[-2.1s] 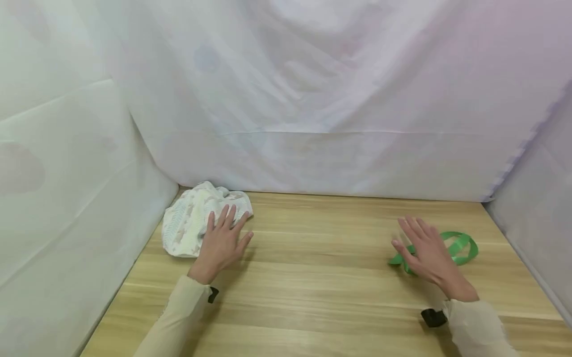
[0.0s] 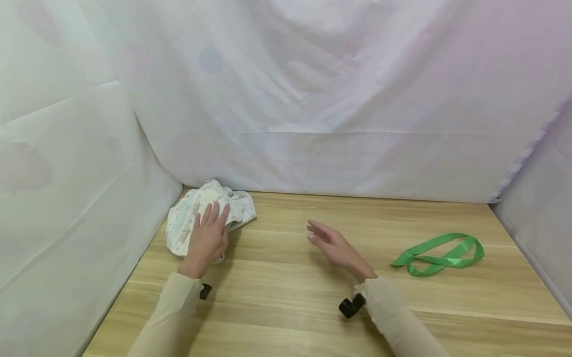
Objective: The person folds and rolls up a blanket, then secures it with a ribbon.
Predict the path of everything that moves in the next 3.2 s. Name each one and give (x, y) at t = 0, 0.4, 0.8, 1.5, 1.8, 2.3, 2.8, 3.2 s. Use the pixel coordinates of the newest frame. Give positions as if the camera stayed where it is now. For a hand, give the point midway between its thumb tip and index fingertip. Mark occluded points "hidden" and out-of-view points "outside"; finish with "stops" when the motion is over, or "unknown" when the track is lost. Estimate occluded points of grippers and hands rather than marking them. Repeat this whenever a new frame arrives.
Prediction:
pastel striped bunny blanket: (207, 216) (209, 218) (213, 223) (227, 228) (236, 230) (246, 235) (270, 241) (288, 244)
left hand: (227, 216) (242, 220) (254, 225) (272, 237) (284, 243) (289, 243) (250, 226) (236, 225)
right hand: (309, 229) (292, 231) (275, 238) (289, 224) (296, 224) (309, 224) (334, 227) (349, 230)

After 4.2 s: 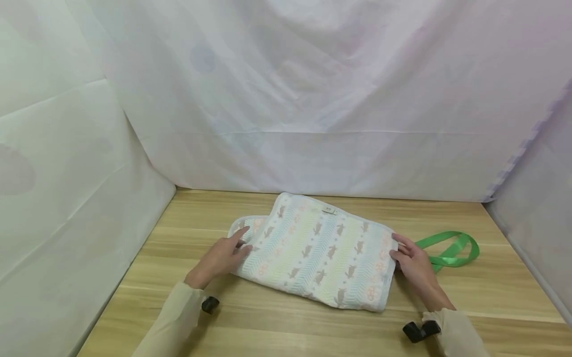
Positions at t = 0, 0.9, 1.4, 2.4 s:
pastel striped bunny blanket: (316, 253) (316, 254) (317, 255) (326, 260)
right hand: (395, 241) (365, 211) (360, 213) (365, 215)

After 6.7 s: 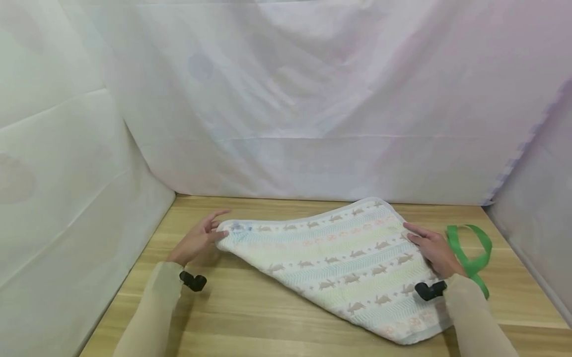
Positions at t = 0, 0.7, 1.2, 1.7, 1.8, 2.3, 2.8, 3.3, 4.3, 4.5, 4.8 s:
pastel striped bunny blanket: (344, 262) (344, 259) (344, 259) (344, 259) (344, 259) (340, 258) (335, 256) (333, 261) (336, 264) (334, 263) (330, 265)
left hand: (228, 221) (232, 214) (226, 240) (233, 242) (233, 239) (234, 219) (230, 199) (229, 220) (232, 236) (232, 231) (229, 236)
right hand: (410, 229) (413, 229) (413, 229) (413, 229) (413, 228) (419, 227) (421, 226) (417, 235) (424, 256) stops

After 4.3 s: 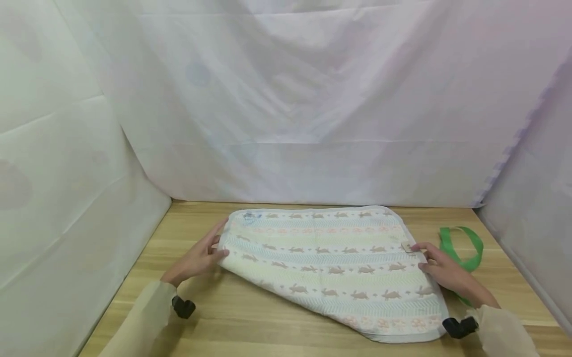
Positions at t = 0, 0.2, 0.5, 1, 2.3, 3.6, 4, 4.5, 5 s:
left hand: (228, 236) (228, 230) (225, 236) (225, 254) (254, 253) (413, 350) (429, 346) (441, 338) unknown
right hand: (418, 258) (419, 257) (420, 259) (417, 260) (419, 239) (415, 223) (414, 223) (412, 227) (409, 230)

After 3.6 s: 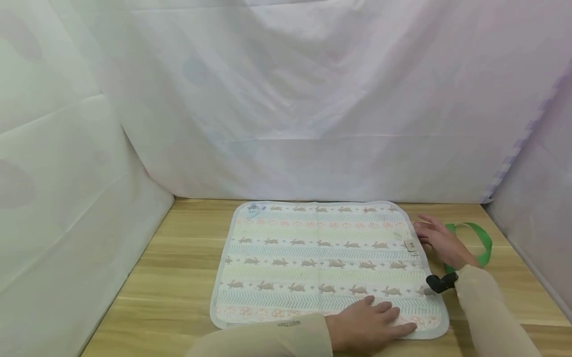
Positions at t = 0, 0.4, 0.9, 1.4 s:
left hand: (409, 346) (426, 344) (438, 336) unknown

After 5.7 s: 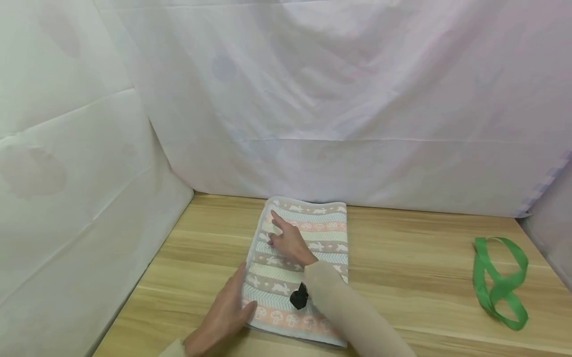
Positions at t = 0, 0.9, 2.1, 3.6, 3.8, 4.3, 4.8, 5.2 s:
pastel striped bunny blanket: hidden (300, 269) (310, 271) (343, 275) stops

